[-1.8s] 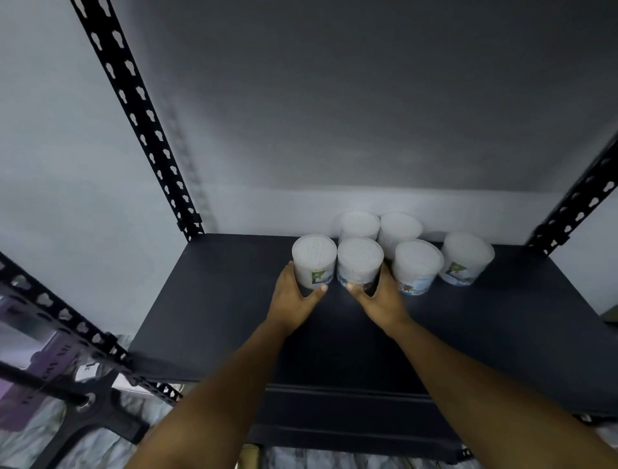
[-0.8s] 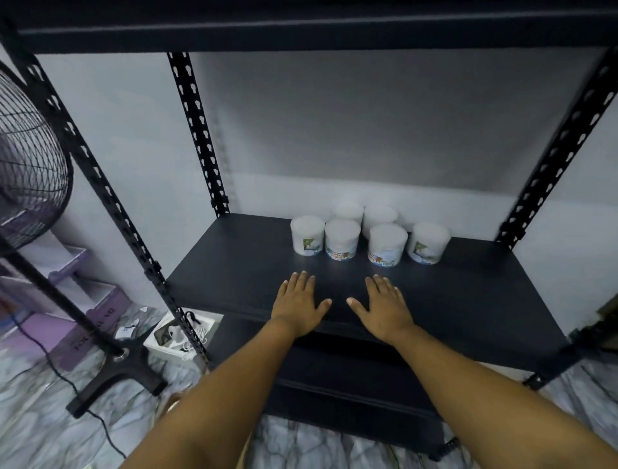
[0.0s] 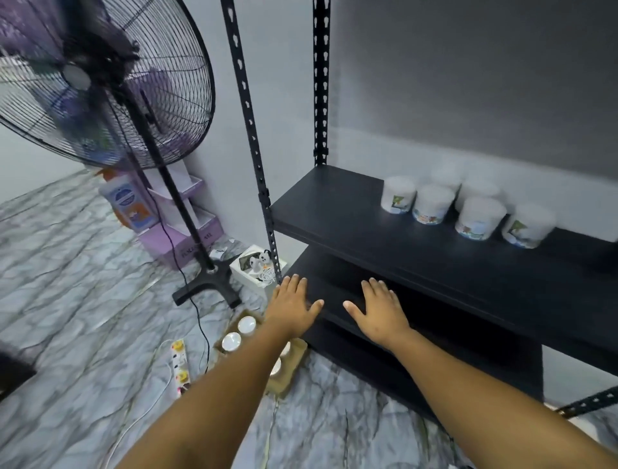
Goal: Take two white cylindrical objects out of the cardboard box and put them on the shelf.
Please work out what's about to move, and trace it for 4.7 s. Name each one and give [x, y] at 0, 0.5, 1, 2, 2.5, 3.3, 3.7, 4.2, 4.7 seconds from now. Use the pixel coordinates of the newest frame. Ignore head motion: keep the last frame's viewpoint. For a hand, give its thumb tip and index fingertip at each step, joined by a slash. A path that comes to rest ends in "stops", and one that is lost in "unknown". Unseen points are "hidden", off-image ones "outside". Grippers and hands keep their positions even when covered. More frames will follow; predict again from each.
white cylindrical tub with green label: [275, 366] [275, 366] [275, 366] [273, 365] [277, 366] [255, 355] [251, 353] [246, 348] [230, 342]
white cylindrical tub with blue label: [285, 348] [285, 348] [285, 348] [282, 345] [283, 345] [277, 347] [273, 346] [270, 344] [258, 332]
left hand: [320, 297]/[302, 274] [222, 313]/[212, 296] [199, 309]/[190, 306] [268, 367]/[265, 348] [274, 376]/[270, 350] [258, 363]/[243, 341] [252, 354]/[248, 340] [248, 354]/[240, 338] [232, 345]/[222, 330]
right hand: [347, 300]/[365, 278] [250, 313]/[274, 293] [227, 312]/[243, 296] [276, 355]/[284, 338] [276, 356]/[285, 335] [267, 358]/[279, 335] [265, 355]/[272, 336] [261, 352]/[268, 334] [245, 340]/[256, 320]

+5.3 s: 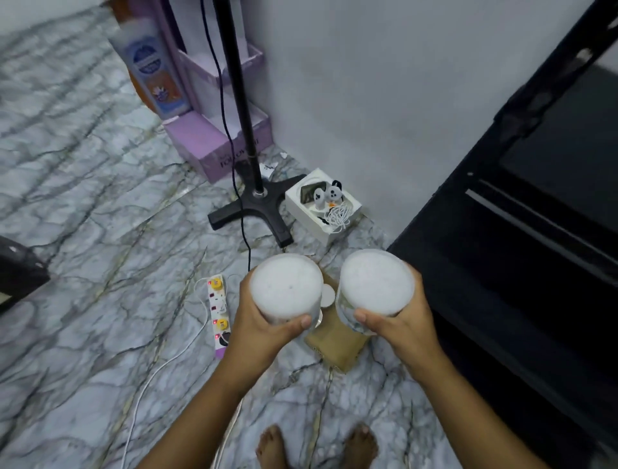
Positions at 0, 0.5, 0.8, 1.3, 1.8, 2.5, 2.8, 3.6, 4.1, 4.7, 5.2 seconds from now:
white cylindrical tub with green label: [287, 290] [351, 321] [542, 406] outside outside outside outside outside outside outside outside
white cylindrical tub with blue label: [375, 288] [562, 374] outside hidden outside outside outside outside outside outside outside
left hand: [315, 324]/[276, 269] [411, 410]/[340, 280] outside/[539, 350] outside outside outside outside outside outside outside outside
right hand: [355, 318]/[387, 259] [537, 433]/[586, 319] outside unknown

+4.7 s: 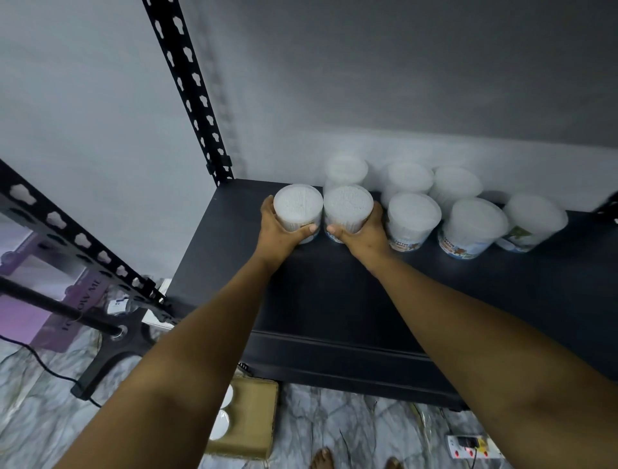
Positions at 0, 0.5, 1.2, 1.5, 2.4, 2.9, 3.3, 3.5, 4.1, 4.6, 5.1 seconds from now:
white cylindrical tub with green label: [211, 432] [211, 432] [211, 432] [211, 432] [211, 432] [218, 423] [216, 422] [215, 423] [206, 426] [198, 436] outside
white cylindrical tub with blue label: [216, 399] [216, 399] [216, 399] [216, 399] [216, 399] [221, 398] [223, 397] [231, 399] [229, 410] [224, 419] [195, 443]
left hand: [316, 228]/[277, 198] [312, 273]/[281, 243] [327, 442]/[288, 391] outside/[229, 452] [196, 454]/[181, 441] [230, 432]/[207, 412] [226, 431]/[205, 410] [224, 430]/[199, 412] [215, 431]/[195, 417] [211, 441]/[189, 429] outside/[143, 461]
right hand: [329, 228]/[366, 203] [343, 275]/[372, 243] [370, 431]/[385, 374] outside/[324, 420] [211, 436]/[220, 407] [227, 411]/[223, 383] [221, 413]/[226, 383] [228, 414]/[234, 382] [228, 424]/[229, 394] [223, 434]/[223, 403] outside/[200, 417]

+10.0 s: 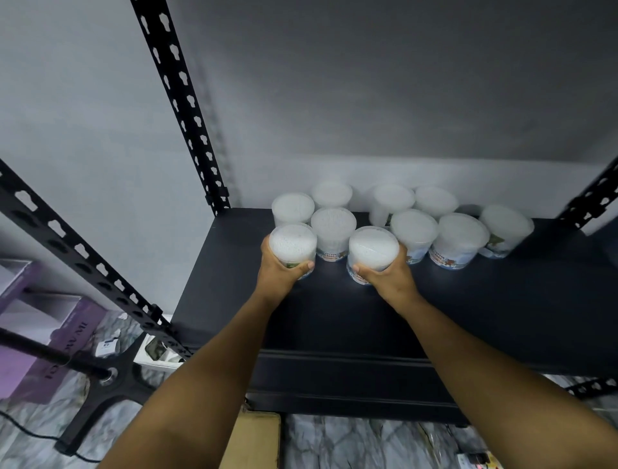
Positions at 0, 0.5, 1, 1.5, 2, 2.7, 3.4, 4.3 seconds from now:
white cylindrical tub: outside outside outside outside outside outside outside [196, 460]
white cylindrical tub: [191, 431] [191, 431] [191, 431] [191, 431] [191, 431] [191, 431] [192, 434] [222, 429]
left hand: [312, 265]/[279, 232] [311, 265]/[276, 232] [312, 281]/[273, 255] [359, 398]/[322, 353] outside outside outside [206, 468]/[185, 446]
right hand: [354, 268]/[388, 239] [358, 266]/[390, 237] [367, 280]/[394, 247] [408, 391]/[424, 341] outside/[354, 430] outside [195, 463]/[195, 434] [214, 455]/[214, 424]

